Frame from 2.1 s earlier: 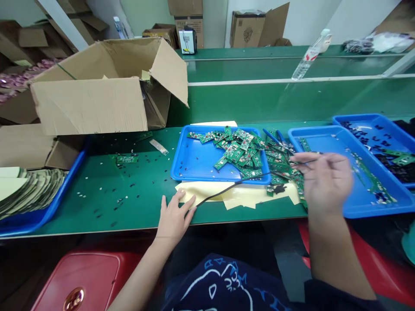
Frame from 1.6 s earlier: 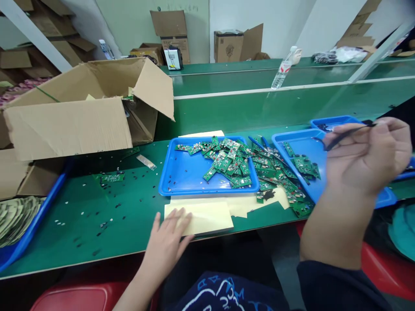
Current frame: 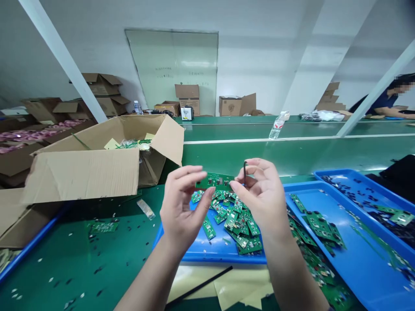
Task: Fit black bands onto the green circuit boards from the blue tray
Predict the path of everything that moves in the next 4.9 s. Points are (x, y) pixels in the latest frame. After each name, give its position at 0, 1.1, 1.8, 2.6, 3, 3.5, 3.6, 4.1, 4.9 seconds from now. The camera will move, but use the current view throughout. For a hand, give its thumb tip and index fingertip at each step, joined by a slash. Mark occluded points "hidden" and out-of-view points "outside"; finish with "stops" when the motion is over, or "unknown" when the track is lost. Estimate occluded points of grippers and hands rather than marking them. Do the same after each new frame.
long black band strip: (244, 171) (225, 232) (234, 207) (243, 184) (235, 180) (238, 172) (237, 175) (246, 236) (259, 247)
green circuit board: (216, 181) (214, 213) (219, 210) (219, 218) (223, 189) (221, 187) (219, 187) (204, 191) (213, 193)
left hand: (210, 189)/(203, 173) (220, 195)/(225, 210) (222, 190)/(224, 211) (227, 195)/(230, 219) (221, 197)/(237, 181) (221, 195)/(232, 172) (218, 194)/(229, 171) (204, 196)/(216, 175) (217, 203)/(223, 178)
right hand: (233, 184)/(246, 166) (229, 201)/(217, 177) (231, 195)/(224, 168) (240, 189)/(236, 168) (235, 195)/(233, 193) (231, 191)/(225, 195) (228, 194)/(221, 197) (233, 189)/(225, 197) (217, 198)/(218, 200)

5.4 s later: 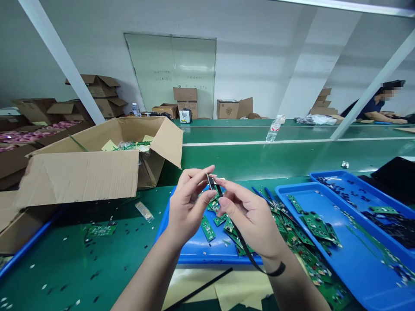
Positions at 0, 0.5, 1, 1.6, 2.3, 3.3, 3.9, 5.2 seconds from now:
long black band strip: (253, 261) (247, 257) (238, 215) (234, 181) (241, 183) (241, 194) (254, 198) (256, 165)
green circuit board: (211, 184) (213, 186) (227, 194) (223, 199) (205, 185) (216, 196) (228, 191) (236, 193)
left hand: (215, 190)/(217, 168) (219, 199)/(223, 173) (226, 210)/(236, 190) (221, 206)/(234, 190) (207, 190)/(213, 174) (211, 200)/(223, 186) (233, 199)/(234, 185) (237, 200)/(237, 186)
right hand: (220, 201)/(211, 180) (225, 196)/(224, 199) (239, 185)/(233, 184) (233, 195)/(232, 195) (234, 198)/(222, 187) (219, 201)/(222, 216) (232, 201)/(244, 211) (238, 192)/(232, 159)

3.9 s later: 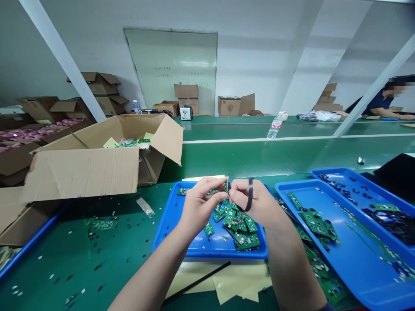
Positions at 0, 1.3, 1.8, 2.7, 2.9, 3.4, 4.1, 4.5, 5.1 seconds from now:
long black band strip: (250, 194) (253, 161) (304, 177) (234, 181) (216, 166) (209, 180) (195, 223) (196, 227) (235, 177)
green circuit board: (224, 187) (233, 189) (300, 202) hidden hidden hidden hidden hidden hidden
green circuit board: (209, 228) (209, 228) (209, 228) (193, 197) (205, 193) (178, 189) (182, 191) (180, 194) (197, 201)
left hand: (229, 194)/(231, 181) (234, 195)/(234, 182) (209, 215)/(205, 207) (207, 181)/(206, 182) (221, 198)/(222, 199) (206, 185)/(202, 182) (208, 189)/(204, 194) (207, 190)/(203, 197) (208, 187)/(218, 177)
right hand: (229, 196)/(240, 206) (234, 188)/(229, 155) (299, 188)/(297, 177) (228, 178)/(218, 159) (229, 177)/(219, 158) (225, 188)/(207, 174) (217, 187)/(203, 166) (217, 188)/(218, 161) (238, 177)/(234, 176)

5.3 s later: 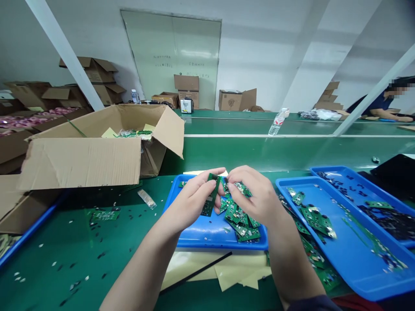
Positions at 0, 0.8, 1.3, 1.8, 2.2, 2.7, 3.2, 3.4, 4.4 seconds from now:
long black band strip: hidden hidden hidden (240, 169) (237, 168) (233, 163) (268, 215) (263, 217) hidden
green circuit board: (211, 194) (215, 196) (211, 192) (214, 187) (213, 181) (212, 178) (212, 180) (216, 178) (224, 181)
left hand: (219, 181)/(227, 170) (220, 184)/(233, 175) (218, 174)/(227, 169) (221, 178)/(228, 185) (223, 188)/(224, 169) (222, 182)/(224, 168) (218, 182)/(226, 168) (221, 185)/(223, 168) (219, 182)/(223, 163)
right hand: (233, 184)/(230, 188) (225, 188)/(225, 194) (228, 183)/(224, 180) (237, 173)/(240, 151) (231, 181)/(228, 182) (231, 186)/(225, 187) (228, 184)/(226, 189) (227, 188)/(230, 198) (231, 176)/(228, 171)

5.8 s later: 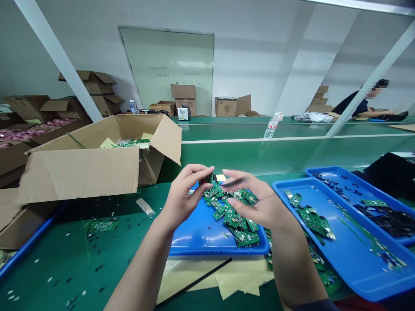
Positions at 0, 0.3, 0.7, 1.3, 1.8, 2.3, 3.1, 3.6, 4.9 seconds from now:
long black band strip: (235, 181) (251, 206) (246, 214) (244, 210) (240, 221) (232, 187) (225, 152) (294, 173) (235, 150)
green circuit board: (207, 179) (211, 183) (215, 186) (211, 189) (218, 188) (222, 185) (227, 181) (295, 197) hidden
left hand: (211, 185)/(220, 170) (211, 190)/(224, 179) (213, 191)/(222, 176) (216, 191)/(223, 178) (221, 195)/(224, 180) (223, 191)/(225, 177) (226, 182)/(228, 177) (213, 209)/(224, 205) (212, 187)/(217, 187)
right hand: (229, 194)/(221, 179) (224, 185)/(222, 196) (220, 191)/(222, 203) (220, 188)/(224, 201) (219, 193)/(224, 203) (220, 194)/(228, 200) (233, 177)/(234, 152) (292, 182)/(296, 171) (232, 178)/(242, 152)

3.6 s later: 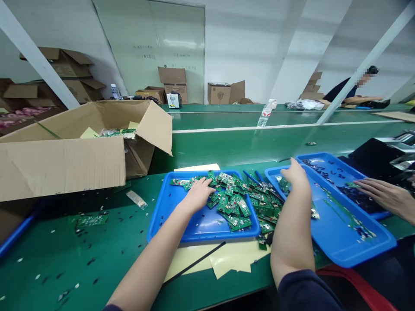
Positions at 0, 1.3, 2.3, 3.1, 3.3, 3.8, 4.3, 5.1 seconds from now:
long black band strip: (285, 160) (227, 137) (214, 152) (200, 172) (202, 175) (211, 174) (237, 168) hidden
green circuit board: hidden (210, 169) (182, 177) (183, 179) (184, 181) (190, 181) (200, 184) (207, 194)
left hand: (207, 199)/(217, 194) (203, 177)/(208, 176) (188, 177)/(190, 176) (203, 182)/(195, 189) (203, 183)/(195, 191) (210, 185)/(206, 187) (210, 178)/(218, 175) (214, 184)/(216, 201)
right hand: (283, 169)/(287, 158) (224, 167)/(234, 140) (222, 174)/(221, 157) (213, 179)/(200, 164) (209, 181)/(199, 158) (216, 180)/(213, 177) (241, 167)/(237, 167) (218, 183)/(216, 190)

